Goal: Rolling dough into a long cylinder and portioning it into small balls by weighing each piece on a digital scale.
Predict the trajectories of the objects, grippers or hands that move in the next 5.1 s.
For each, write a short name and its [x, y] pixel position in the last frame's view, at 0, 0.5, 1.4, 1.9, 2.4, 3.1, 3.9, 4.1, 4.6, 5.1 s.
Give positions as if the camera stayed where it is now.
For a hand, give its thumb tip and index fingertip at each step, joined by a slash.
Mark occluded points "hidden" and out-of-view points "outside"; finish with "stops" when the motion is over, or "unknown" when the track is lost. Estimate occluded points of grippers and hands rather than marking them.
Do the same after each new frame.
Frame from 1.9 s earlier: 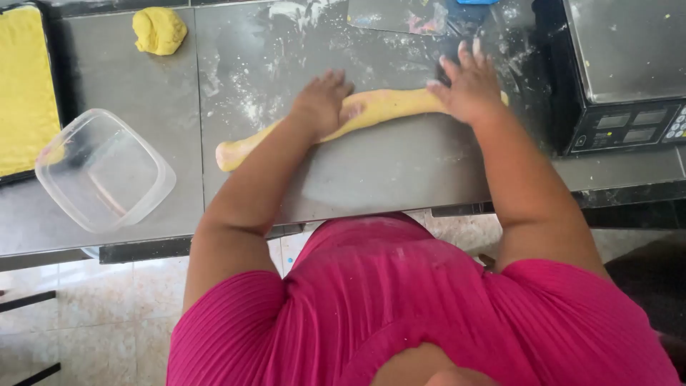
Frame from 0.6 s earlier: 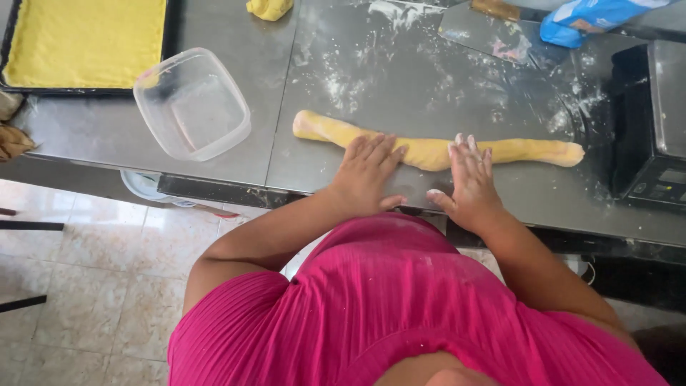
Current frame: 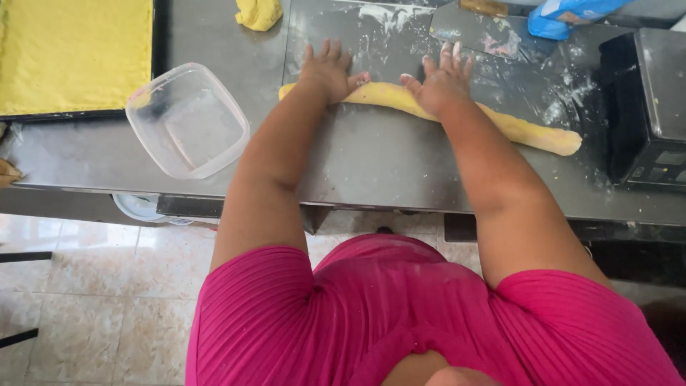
long yellow dough roll: [429, 106] [433, 163] [464, 163] [450, 145] [429, 141] [441, 145] [433, 143] [430, 143] [415, 142] [422, 142]
pink-flecked dough piece: hidden hidden hidden hidden hidden [581, 156] outside outside [683, 91] [568, 101]
left hand: [370, 74]/[350, 51] [366, 216]/[366, 158] [470, 200]/[462, 156] [524, 150]/[495, 119] [569, 167]/[587, 126] [577, 164]/[563, 142] [564, 173]/[571, 143] [562, 172]/[559, 150] [556, 183]/[554, 148] [577, 160]/[563, 138]
right hand: [401, 75]/[426, 58] [430, 225]/[446, 167] [545, 208]/[560, 166] [555, 168]/[573, 138] [561, 158]/[572, 138] [583, 157]/[587, 149] outside outside [679, 100]/[684, 87] [582, 141]/[588, 124]

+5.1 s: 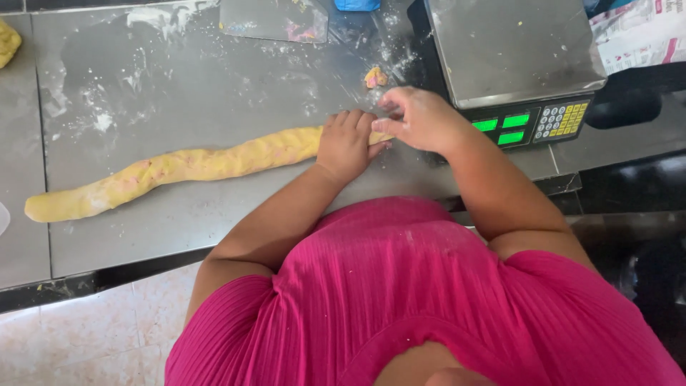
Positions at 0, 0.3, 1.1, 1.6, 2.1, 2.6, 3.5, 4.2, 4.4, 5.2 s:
small yellow dough piece: hidden [384, 133] [486, 54] [482, 57] [429, 49] [354, 68] stops
small yellow dough piece: hidden hidden hidden hidden hidden [379, 125] [478, 49] [474, 40] [397, 39] [316, 80]
left hand: [389, 144]/[372, 123] [395, 149]/[371, 130] [383, 166]/[379, 124] [378, 161]/[367, 140] [380, 165]/[368, 139] [379, 145]/[365, 124] [377, 160]/[369, 121] [375, 159]/[361, 133] [377, 161]/[362, 136] [376, 150]/[362, 135]
right hand: [375, 127]/[382, 106] [378, 146]/[383, 121] [509, 29]/[529, 3] [486, 51]/[506, 36] [425, 64]/[428, 40] [367, 135]/[376, 114] [481, 40]/[500, 22] [467, 52]/[472, 34] [389, 56]/[393, 31] [370, 149]/[374, 129]

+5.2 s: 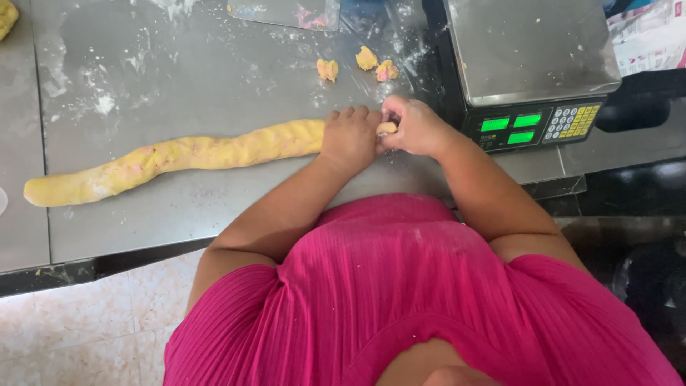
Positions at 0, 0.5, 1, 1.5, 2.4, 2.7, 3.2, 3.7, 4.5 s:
small yellow dough piece: [386, 129] [493, 39] [491, 45] [357, 93] stops
small yellow dough piece: hidden hidden hidden hidden [485, 45] [504, 43] [506, 42] [504, 42] [391, 106]
left hand: [386, 142]/[372, 126] [388, 156]/[373, 128] [375, 158]/[361, 128] [377, 154]/[366, 131] [386, 157]/[368, 133] [380, 159]/[367, 131] stops
right hand: [380, 141]/[384, 121] [504, 33]/[528, 8] [503, 29]/[521, 25] [385, 73]/[402, 43] [469, 52]/[484, 35] [533, 22]/[535, 23] [509, 43]/[530, 25] [500, 49]/[514, 36] [604, 40]/[606, 36]

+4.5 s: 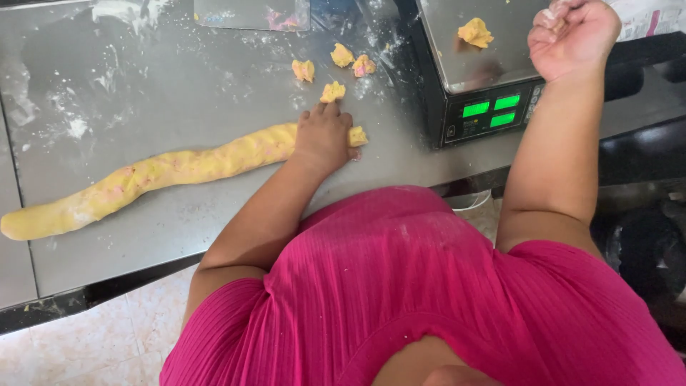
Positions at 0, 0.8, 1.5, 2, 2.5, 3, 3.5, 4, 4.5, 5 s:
small yellow dough piece: hidden hidden [361, 131] [498, 19] [475, 38] [445, 31] [265, 91] stops
small yellow dough piece: hidden hidden hidden hidden hidden hidden hidden [353, 138] [355, 148] [399, 139]
left hand: [360, 156]/[345, 127] [351, 156]/[347, 130] [361, 150]/[346, 129] [358, 155]/[344, 131] [354, 159]/[344, 131] [354, 159]/[336, 132] [353, 171]/[343, 129] [347, 150]/[343, 125] [359, 159]/[345, 136] [361, 161]/[345, 141]
right hand: [571, 18]/[572, 14] [392, 101]/[404, 45] [357, 140]/[360, 124] [487, 31]/[486, 17] outside/[542, 26] [430, 43]/[432, 27] [265, 76]/[251, 58] [347, 157]/[342, 120] [344, 153]/[350, 139] [389, 139]/[398, 124]

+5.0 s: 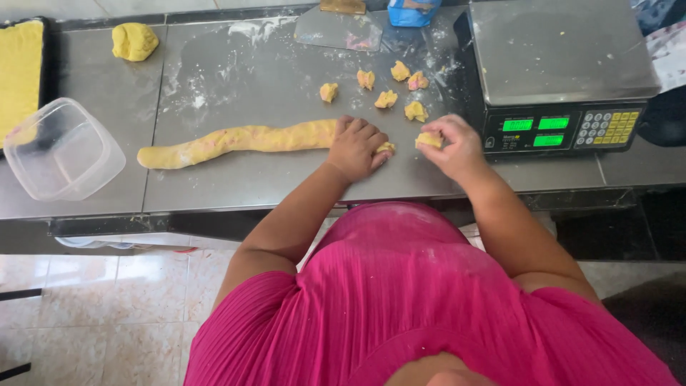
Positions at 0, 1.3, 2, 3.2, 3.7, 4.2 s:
small yellow dough piece: [429, 140] [523, 67] [430, 128] stops
small yellow dough piece: hidden hidden hidden hidden [387, 143] [518, 55]
right hand: [421, 141]/[430, 128] [511, 79]/[530, 61] [616, 58]/[621, 36] [384, 156]/[389, 132] [375, 154]/[383, 136] [536, 69]/[520, 44]

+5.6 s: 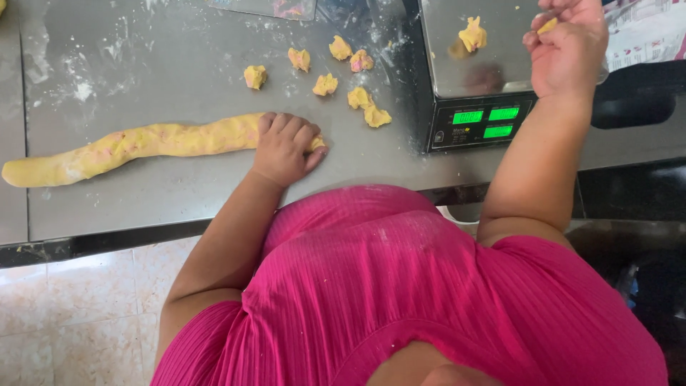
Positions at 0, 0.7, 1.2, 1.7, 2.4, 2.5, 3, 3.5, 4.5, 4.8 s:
long yellow dough roll: [165, 139] [158, 140] [151, 142] [147, 141] [154, 140] [155, 139] [156, 140] [153, 140] [152, 141] [147, 138]
small yellow dough piece: [473, 35] [466, 40] [431, 39] [345, 91] [281, 95] stops
small yellow dough piece: hidden hidden hidden hidden [307, 141] [310, 140] [316, 134] [435, 47] [482, 44] [408, 61]
left hand: [325, 145]/[314, 133] [322, 148]/[313, 141] [318, 151]/[308, 145] [320, 144]/[298, 116] [314, 155]/[296, 131] [315, 152]/[305, 124] [313, 146]/[309, 128] [316, 155]/[311, 139] [311, 150]/[307, 128] [313, 149]/[294, 126]
right hand: [540, 35]/[553, 4] [466, 22]/[490, 5] [417, 51]/[432, 17] [346, 107]/[353, 80] [303, 156]/[310, 129] [304, 156]/[314, 129] [300, 148]/[309, 127] [418, 58]/[444, 31] [468, 58]/[495, 31] [401, 79]/[407, 45]

